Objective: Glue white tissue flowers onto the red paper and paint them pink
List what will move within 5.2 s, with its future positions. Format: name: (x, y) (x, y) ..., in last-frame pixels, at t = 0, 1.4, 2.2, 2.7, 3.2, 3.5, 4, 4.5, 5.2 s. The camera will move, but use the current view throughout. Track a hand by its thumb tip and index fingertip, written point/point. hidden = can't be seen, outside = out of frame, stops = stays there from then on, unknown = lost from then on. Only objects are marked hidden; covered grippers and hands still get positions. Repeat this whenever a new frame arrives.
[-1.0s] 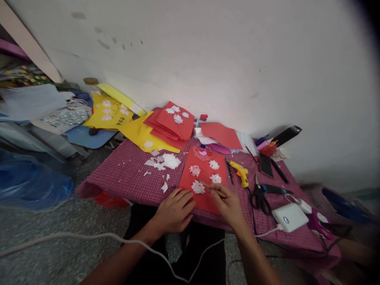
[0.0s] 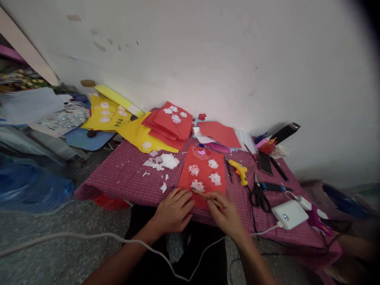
thin wooden paintbrush: (209, 199) (232, 186) (220, 157) (218, 197) (219, 198) (218, 198) (221, 201) (220, 202) (220, 206)
right hand: (210, 201)/(205, 200) (229, 186)/(225, 184) (224, 162)/(222, 161) (219, 200)/(217, 197) (221, 201)/(219, 198) (220, 202)/(217, 198) (223, 206)/(220, 202) (222, 208)/(219, 203) (221, 211)/(218, 205)

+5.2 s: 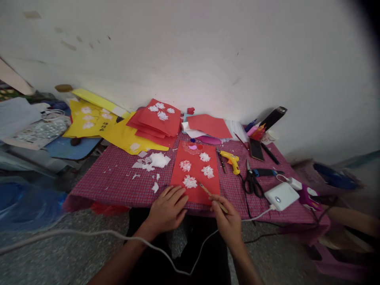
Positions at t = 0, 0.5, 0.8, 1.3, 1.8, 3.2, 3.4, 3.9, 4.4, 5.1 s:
thin wooden paintbrush: (213, 198) (214, 200) (214, 201) (220, 163) (207, 149) (208, 204) (208, 204) (204, 201) (201, 199) (202, 198)
right hand: (214, 203)/(211, 197) (215, 205)/(212, 200) (215, 208)/(212, 201) (218, 167)/(215, 165) (210, 152)/(208, 152) (211, 211)/(206, 206) (210, 211)/(206, 206) (207, 208)/(202, 201) (203, 205)/(198, 200) (206, 205)/(200, 201)

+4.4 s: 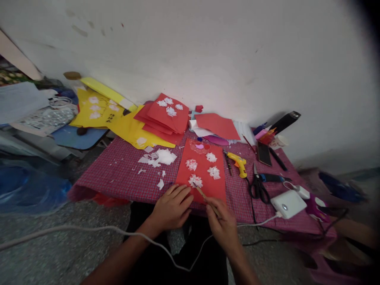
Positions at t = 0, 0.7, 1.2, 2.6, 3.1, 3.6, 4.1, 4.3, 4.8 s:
thin wooden paintbrush: (207, 200) (209, 199) (218, 196) (213, 195) (215, 195) (212, 194) (211, 189) (211, 185) (206, 179)
right hand: (210, 207)/(205, 201) (212, 206)/(207, 202) (221, 201)/(218, 197) (215, 199)/(212, 198) (219, 201)/(215, 199) (214, 198)/(210, 198) (213, 192)/(209, 191) (214, 188)/(209, 187) (209, 180)/(205, 184)

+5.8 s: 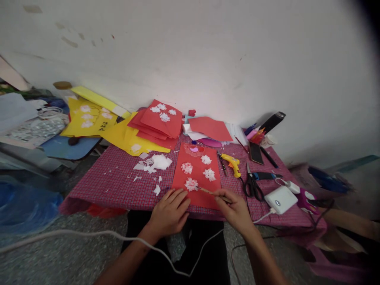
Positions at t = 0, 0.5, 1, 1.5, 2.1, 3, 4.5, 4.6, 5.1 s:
thin wooden paintbrush: (214, 194) (215, 198) (218, 197) (222, 196) (232, 187) (208, 149) (221, 165) stops
left hand: (187, 213)/(191, 201) (187, 213)/(191, 201) (187, 212)/(191, 201) (188, 210)/(191, 198) (186, 205)/(188, 195) (189, 210)/(191, 199) stops
right hand: (217, 198)/(213, 198) (218, 201)/(215, 201) (220, 201)/(216, 201) (226, 201)/(224, 199) (242, 191)/(239, 188) (214, 151)/(211, 151) (222, 168)/(219, 166) stops

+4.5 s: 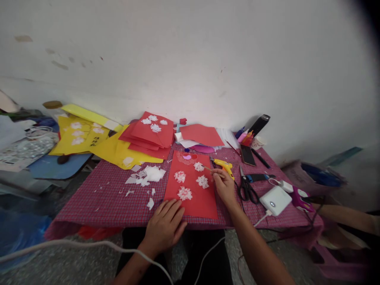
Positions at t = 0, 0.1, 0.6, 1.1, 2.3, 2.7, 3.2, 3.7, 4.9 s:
thin wooden paintbrush: (213, 171) (213, 171) (213, 171) hidden (214, 166) (213, 165) (211, 165) (207, 168) (202, 162)
left hand: (184, 221)/(185, 210) (184, 221)/(185, 210) (184, 221)/(185, 210) (218, 243)/(220, 226) (228, 237)/(229, 226) stops

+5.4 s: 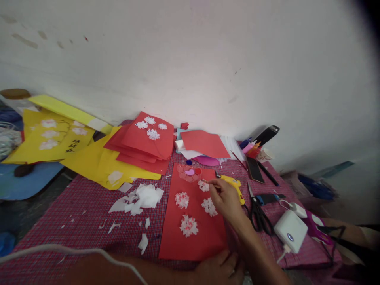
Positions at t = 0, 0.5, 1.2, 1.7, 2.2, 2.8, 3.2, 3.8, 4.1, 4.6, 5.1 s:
thin wooden paintbrush: (210, 183) (209, 190) (217, 186) (214, 179) (222, 200) (221, 199) (219, 200) (226, 204) (226, 203) (216, 200) (222, 203)
left hand: outside/(243, 270) outside/(243, 270) outside/(243, 268) outside/(243, 269) outside/(243, 274) outside/(242, 277) outside/(243, 276) outside/(242, 280) outside/(242, 279) outside/(241, 282) outside/(242, 283)
right hand: (212, 186)/(207, 186) (211, 192)/(206, 190) (219, 190)/(214, 189) (218, 184)/(214, 182) (226, 204)/(223, 201) (225, 205)/(221, 201) (224, 206)/(219, 203) (230, 210)/(227, 205) (230, 209)/(226, 204) (220, 206)/(214, 202) (226, 210)/(221, 205)

